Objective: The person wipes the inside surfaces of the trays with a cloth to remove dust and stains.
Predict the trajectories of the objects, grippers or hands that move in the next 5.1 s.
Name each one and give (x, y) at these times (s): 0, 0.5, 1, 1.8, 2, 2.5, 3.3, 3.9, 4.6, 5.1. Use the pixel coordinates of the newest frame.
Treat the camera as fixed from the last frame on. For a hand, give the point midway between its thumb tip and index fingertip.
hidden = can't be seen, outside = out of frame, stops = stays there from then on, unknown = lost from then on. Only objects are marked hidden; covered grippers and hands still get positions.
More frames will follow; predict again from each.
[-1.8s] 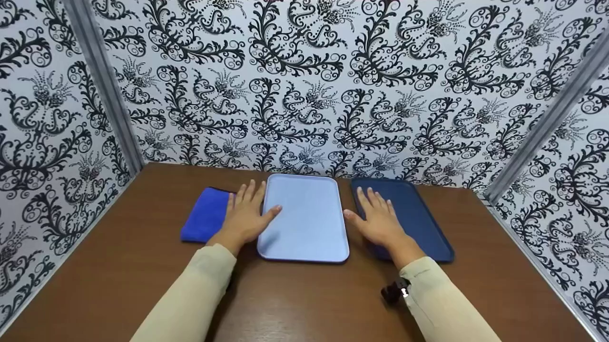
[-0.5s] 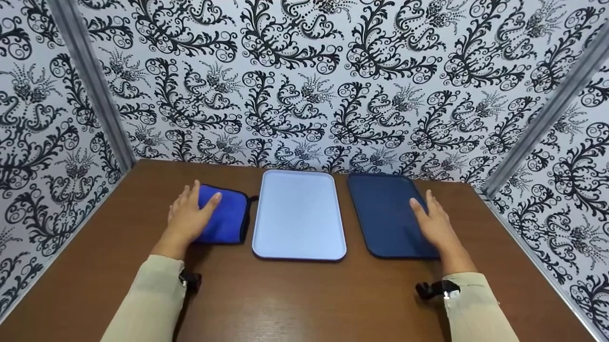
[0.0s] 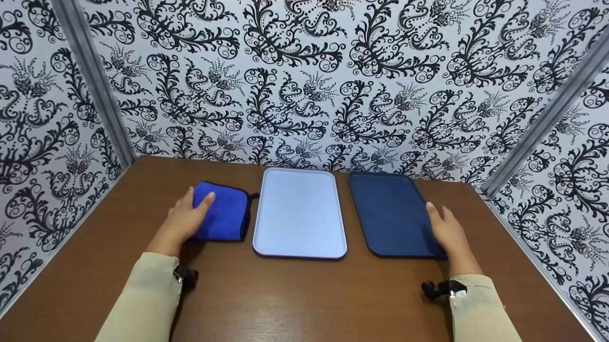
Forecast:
bright blue cloth with black trim: (219, 212) (219, 212) (219, 212) (216, 212) (216, 212) (217, 213) (219, 215) (220, 212) (215, 201) (252, 183)
dark navy tray: (394, 214) (394, 214) (394, 214) (394, 214) (394, 213) (396, 212) (390, 210) (383, 203) (369, 201) (363, 198)
left hand: (204, 193) (191, 202) (187, 211) (189, 212) (190, 211) (191, 211) (199, 213) (206, 207) (208, 186) (244, 171)
right hand: (439, 207) (441, 222) (443, 228) (441, 230) (442, 228) (432, 224) (430, 222) (422, 218) (408, 216) (402, 214)

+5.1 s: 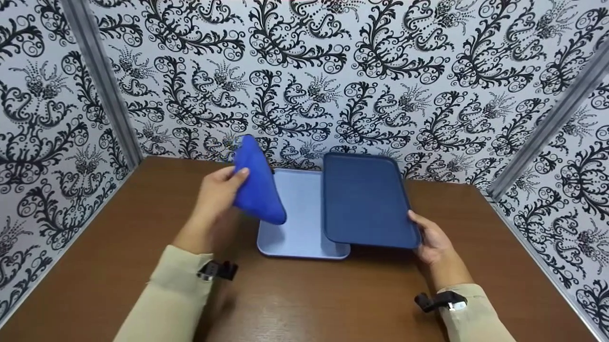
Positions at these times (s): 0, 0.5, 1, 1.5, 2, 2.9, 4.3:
bright blue cloth with black trim: (257, 183) (310, 184) (338, 197) (336, 205) (341, 206) (366, 222) (335, 189)
left hand: (249, 172) (310, 179) (345, 216) (344, 230) (356, 231) (369, 244) (332, 203)

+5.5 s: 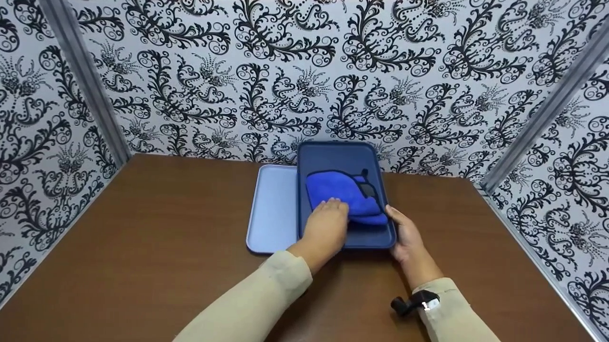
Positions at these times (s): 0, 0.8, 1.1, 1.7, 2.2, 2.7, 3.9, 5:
bright blue cloth with black trim: (344, 197) (355, 210) (353, 208) (338, 195) (324, 184) (311, 176) (319, 183) (347, 200)
left hand: (346, 216) (364, 234) (359, 234) (342, 217) (330, 205) (316, 195) (323, 203) (354, 221)

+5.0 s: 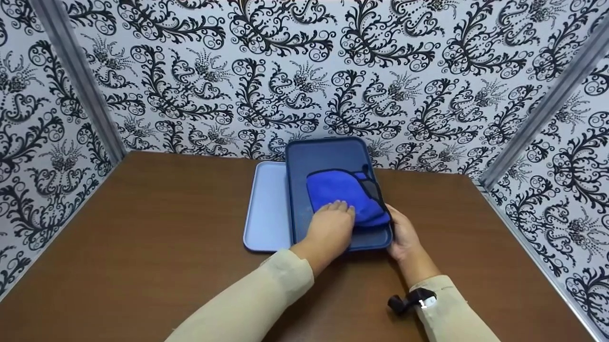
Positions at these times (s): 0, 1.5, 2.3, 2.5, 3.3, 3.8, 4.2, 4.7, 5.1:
bright blue cloth with black trim: (345, 198) (318, 180) (303, 170) (301, 168) (304, 169) (315, 173) (323, 176) stops
dark navy tray: (336, 193) (331, 198) (326, 202) stops
left hand: (352, 218) (329, 200) (311, 188) (309, 185) (315, 186) (325, 190) (332, 192) (341, 194) (338, 193)

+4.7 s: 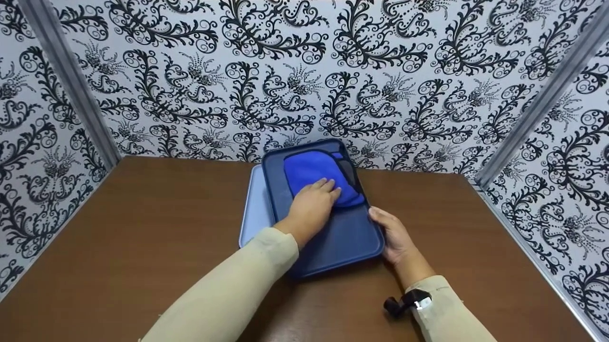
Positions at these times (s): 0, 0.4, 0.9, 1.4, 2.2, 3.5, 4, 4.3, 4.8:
bright blue cloth with black trim: (322, 178) (319, 175) (310, 169) (305, 164) (316, 168) (313, 176) (296, 173) (290, 173) (300, 178)
left hand: (336, 196) (333, 195) (323, 186) (317, 178) (334, 186) (321, 194) (305, 187) (299, 188) (313, 195)

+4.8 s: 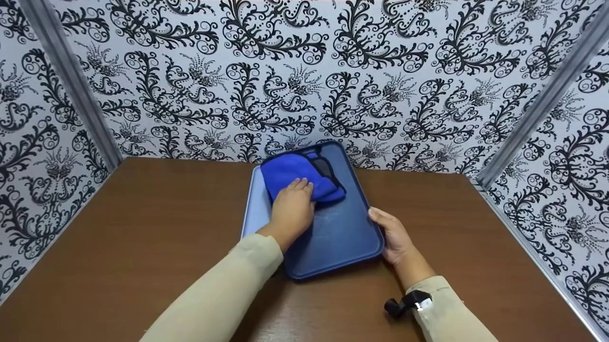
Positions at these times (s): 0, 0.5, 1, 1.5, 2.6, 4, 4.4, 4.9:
bright blue cloth with black trim: (301, 179) (324, 186) (339, 192) (348, 199) (324, 187) (353, 209) (356, 215) (346, 208)
dark navy tray: (319, 207) (322, 202) (332, 199) (339, 200) (344, 199) (345, 189) stops
left hand: (314, 196) (338, 203) (352, 215) (353, 221) (322, 203) (351, 228) (349, 231) (337, 224)
right hand: (369, 213) (371, 212) (380, 211) (388, 211) (391, 211) (391, 207) (393, 207) (397, 207)

